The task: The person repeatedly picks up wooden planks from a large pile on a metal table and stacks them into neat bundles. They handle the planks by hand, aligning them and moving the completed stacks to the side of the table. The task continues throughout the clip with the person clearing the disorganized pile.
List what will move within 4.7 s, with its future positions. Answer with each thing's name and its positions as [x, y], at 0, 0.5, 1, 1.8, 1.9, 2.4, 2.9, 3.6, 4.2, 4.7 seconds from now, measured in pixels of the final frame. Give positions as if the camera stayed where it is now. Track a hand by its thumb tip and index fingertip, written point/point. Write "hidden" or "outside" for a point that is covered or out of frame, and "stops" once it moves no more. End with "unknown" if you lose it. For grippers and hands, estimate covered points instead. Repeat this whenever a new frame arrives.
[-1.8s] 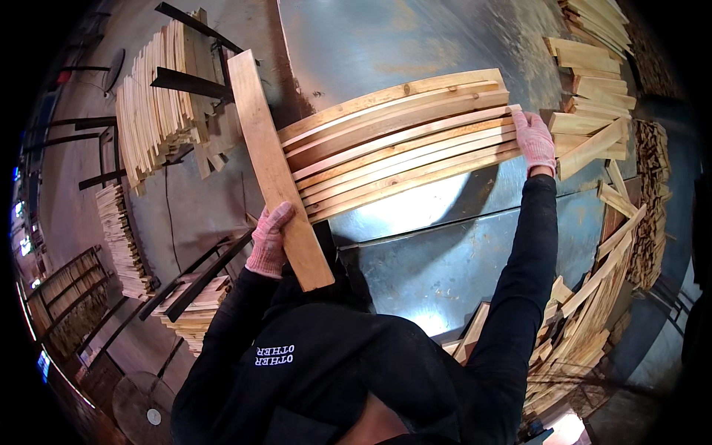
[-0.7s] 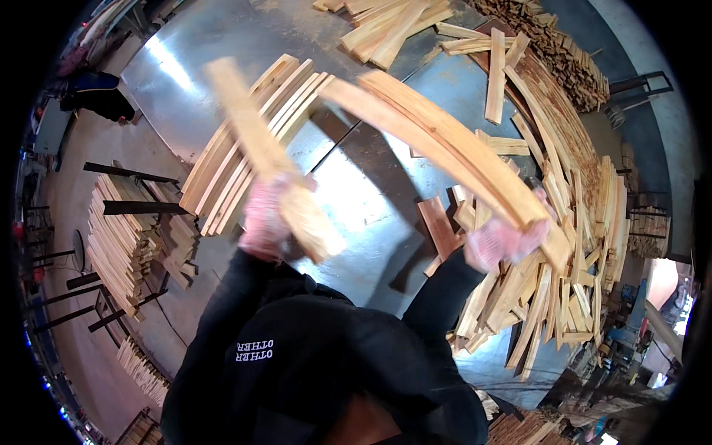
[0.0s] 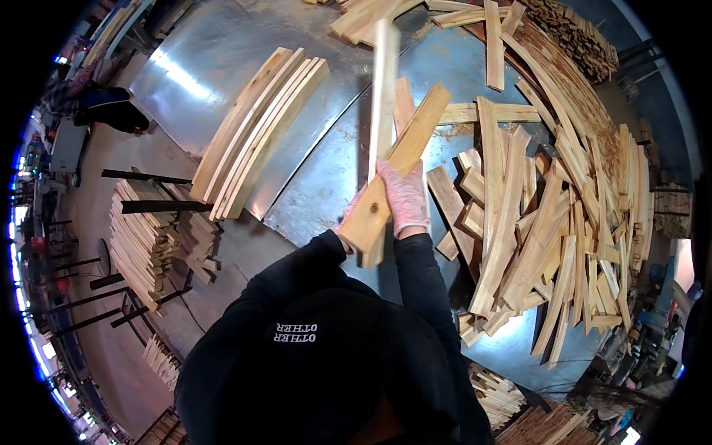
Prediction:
tan wooden plank: [382, 128] [347, 164] [311, 138] [281, 149] [231, 151] [117, 267] hidden hidden hidden hidden
knotty wooden plank: [400, 161] [357, 153] [319, 139] [288, 151] [238, 153] [119, 263] hidden hidden hidden hidden
pale wooden plank: [489, 200] [421, 166] [335, 184] [302, 154] [245, 155] [114, 258] hidden hidden hidden hidden
bundle of wooden planks: [256, 128] [256, 128] [256, 128] [256, 128] [256, 128] [256, 128] [264, 135] [274, 136] [237, 116] [234, 114]
light wooden plank: hidden hidden hidden hidden hidden hidden hidden [499, 200] [499, 200] [458, 225]
left hand: [386, 197]/[386, 181] [361, 212]/[359, 197] [293, 192]/[292, 177] [278, 207]/[271, 190] [238, 216]/[226, 198] [135, 266]/[131, 275] [138, 242]/[136, 239] [273, 131]/[259, 118] [243, 111]/[226, 91] [416, 236]/[425, 243]
right hand: [396, 168]/[416, 158] [403, 185]/[438, 164] [367, 172]/[356, 134] [361, 153]/[389, 136] [350, 158]/[374, 139] [332, 151]/[355, 138] [316, 171]/[324, 159] [278, 133]/[306, 136] [343, 139]/[358, 133] [440, 284]/[437, 277]

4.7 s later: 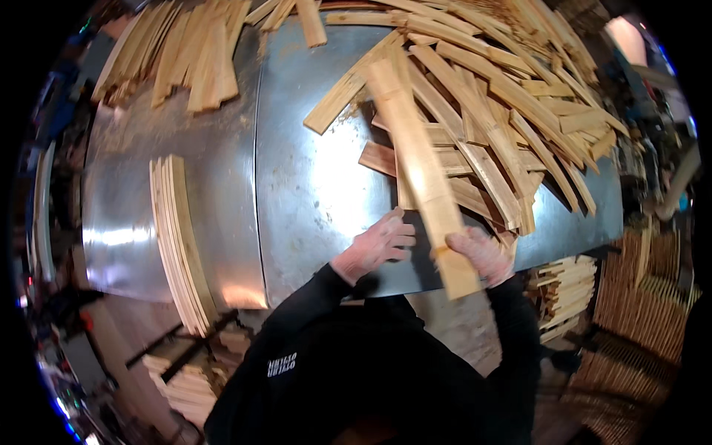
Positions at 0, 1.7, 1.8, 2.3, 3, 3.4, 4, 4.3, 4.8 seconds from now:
light wooden plank: [423, 178] [311, 147] [310, 152] [300, 185] [340, 199] [337, 184] [292, 210] [314, 198] [301, 197]
speckled wooden plank: [348, 86] [348, 86] [355, 79] [308, 172] [353, 190] [340, 185] [297, 208] [317, 199] [306, 197]
reddish wooden plank: hidden hidden hidden [474, 104] [347, 193] [338, 193] [300, 209] [324, 199] [310, 196]
light wooden plank: hidden hidden hidden [468, 119] [468, 119] [430, 114] [352, 177] [344, 175] [318, 193]
left hand: [394, 221]/[407, 218] [306, 159]/[311, 155] [308, 167]/[312, 164] [323, 195]/[319, 190] [355, 203]/[352, 191] [343, 191]/[338, 182] [310, 217]/[272, 202] [334, 225]/[293, 204] [323, 213]/[280, 196]
right hand: [446, 241]/[440, 236] [327, 112]/[355, 99] [327, 105]/[360, 90] [358, 237]/[363, 201] [462, 178]/[478, 156] [464, 192]/[475, 167] [379, 219]/[369, 224] [366, 216]/[357, 221] [457, 207]/[471, 176]

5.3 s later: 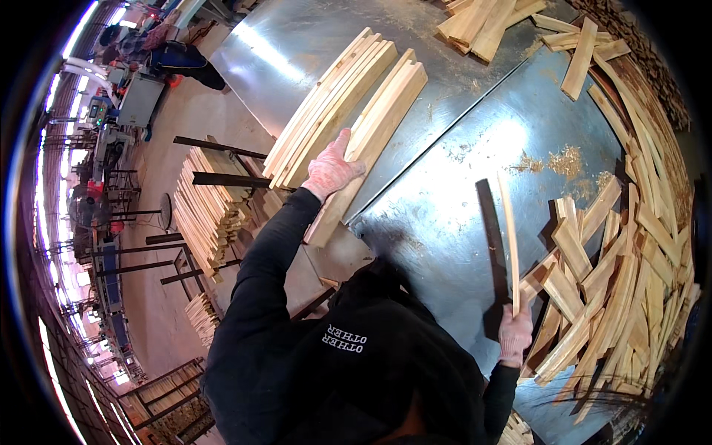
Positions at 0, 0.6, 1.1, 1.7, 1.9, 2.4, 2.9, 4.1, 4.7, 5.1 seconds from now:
bundle of wooden planks: [325, 106] [325, 106] [339, 113] stops
light wooden plank: [356, 145] [399, 153] [347, 129] hidden hidden hidden hidden hidden hidden hidden
speckled wooden plank: [362, 148] [403, 150] [350, 126] hidden hidden hidden hidden hidden hidden hidden
reddish wooden plank: [366, 150] [409, 151] [348, 119] hidden hidden hidden hidden hidden hidden hidden
light wooden plank: [373, 152] [415, 153] [363, 128] hidden hidden hidden hidden hidden hidden hidden
brown wooden plank: [511, 243] [419, 152] [364, 125] [399, 125] [388, 129] [426, 151] [426, 160] hidden hidden hidden
yellowish wooden plank: hidden [533, 89] [533, 89] [533, 89] [545, 107] [470, 136] [412, 143] hidden hidden hidden
thin pale wooden plank: hidden hidden hidden [362, 105] [362, 105] [362, 105] [366, 114] [167, 228] [192, 217] hidden
left hand: [362, 165]/[346, 131] [373, 147]/[381, 163] [310, 126]/[295, 128] [387, 169]/[409, 172] [363, 152]/[403, 167] [431, 185]/[423, 188] [363, 159]/[368, 136] [190, 238]/[176, 233] [209, 227]/[203, 225] [222, 141]/[220, 122]
right hand: [508, 308]/[525, 291] [396, 161]/[412, 161] [337, 146]/[380, 143] [539, 132]/[557, 119] [571, 155]/[591, 137] [478, 176]/[478, 174] [423, 182]/[430, 176] [387, 135]/[404, 143] [362, 181]/[375, 175] [413, 116]/[432, 131]

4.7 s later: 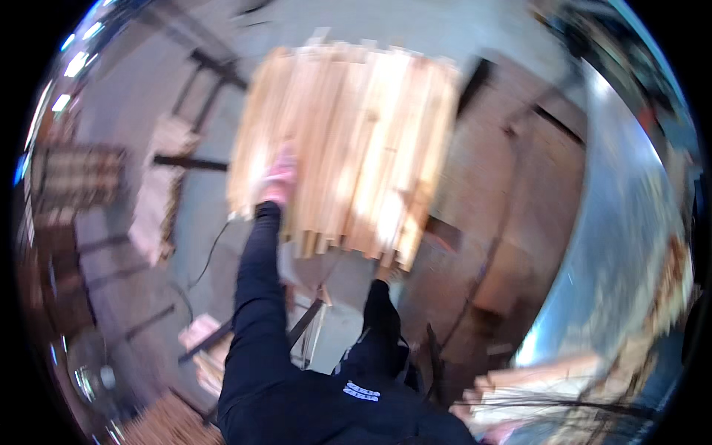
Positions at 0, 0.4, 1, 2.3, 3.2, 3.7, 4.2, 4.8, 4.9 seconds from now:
bundle of wooden planks: [532, 395] [532, 395] [581, 411] [558, 331] [577, 359] [566, 345] [566, 352] stops
golden wooden planks: hidden hidden hidden [499, 331] [548, 343] [504, 335] [516, 385] [495, 373] [496, 369]
left hand: [290, 162]/[284, 144] [537, 362]/[565, 329] [617, 381]/[621, 362] [574, 325]/[577, 291] [625, 319]/[634, 282] [580, 328]/[579, 304] [525, 431]/[535, 407] [495, 430]/[495, 419] [493, 430]/[491, 414]
right hand: [484, 398]/[488, 391] [536, 412]/[527, 410] [578, 419]/[587, 425] [547, 365]/[541, 358] [565, 394]/[568, 380] [503, 372]/[513, 369] outside/[513, 433] outside/[485, 428] [494, 441]/[484, 422]

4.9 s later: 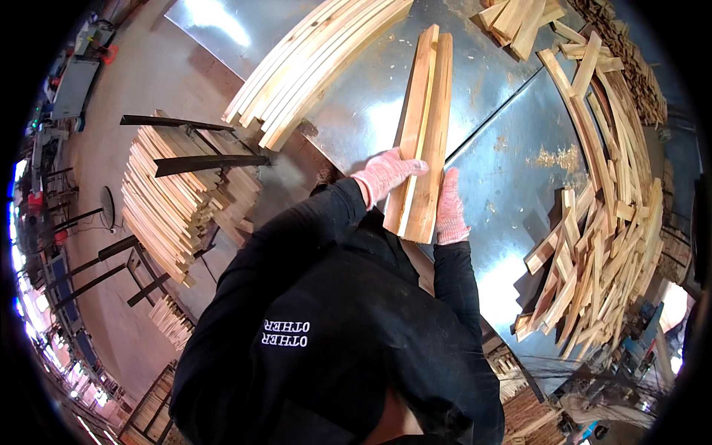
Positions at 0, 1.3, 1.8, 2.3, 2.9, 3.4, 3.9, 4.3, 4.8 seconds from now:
golden wooden planks: [434, 139] [582, 132] stops
golden wooden plank: [412, 131] [430, 104] [286, 167] [139, 236] hidden hidden hidden hidden hidden
pale streaked wooden plank: hidden hidden hidden hidden hidden [551, 238] [539, 203] [479, 175] [513, 188]
orange-brown wooden plank: hidden hidden hidden hidden hidden [579, 293] [579, 293] [582, 277] [582, 249]
left hand: [422, 165]/[410, 160] [426, 164]/[421, 147] [265, 174]/[261, 158] [158, 247]/[155, 253] [168, 231]/[169, 227] [466, 254]/[472, 244] [552, 200]/[555, 188] [496, 112]/[489, 118] [502, 195]/[494, 157]
right hand: [452, 170]/[422, 173] [531, 89]/[521, 71] [339, 157]/[298, 134] [227, 166]/[220, 145] [318, 198]/[320, 176] [552, 211]/[568, 201] [562, 249]/[584, 232] [574, 273]/[583, 268] [593, 229]/[574, 220]

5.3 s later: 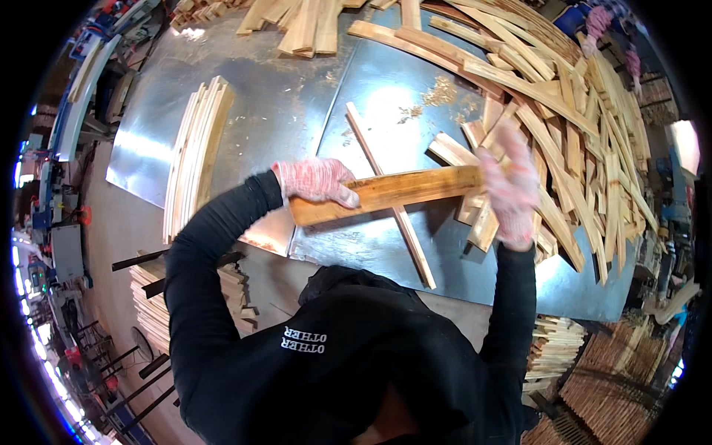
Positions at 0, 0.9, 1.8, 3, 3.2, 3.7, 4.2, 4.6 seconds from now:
orange-brown wooden plank: [389, 191] [351, 142] [274, 161] [279, 107] stops
wide yellowish wooden plank: hidden hidden [344, 35] [323, 19] [314, 21] outside outside outside
beige wooden plank: hidden hidden [424, 21] [417, 44] [439, 57] [440, 65] [436, 68] [422, 95]
left hand: [357, 202]/[341, 193] [348, 190]/[365, 176] [266, 245]/[256, 232] [323, 67]/[340, 71] [316, 54]/[326, 51] [329, 31]/[329, 30] outside [369, 12]/outside
right hand: [479, 154]/[494, 128] [421, 206]/[436, 180] [421, 153]/[427, 127] [463, 86]/[475, 75] [478, 106]/[489, 98] [479, 117]/[498, 103] [476, 115]/[495, 102] [450, 46]/[464, 37]

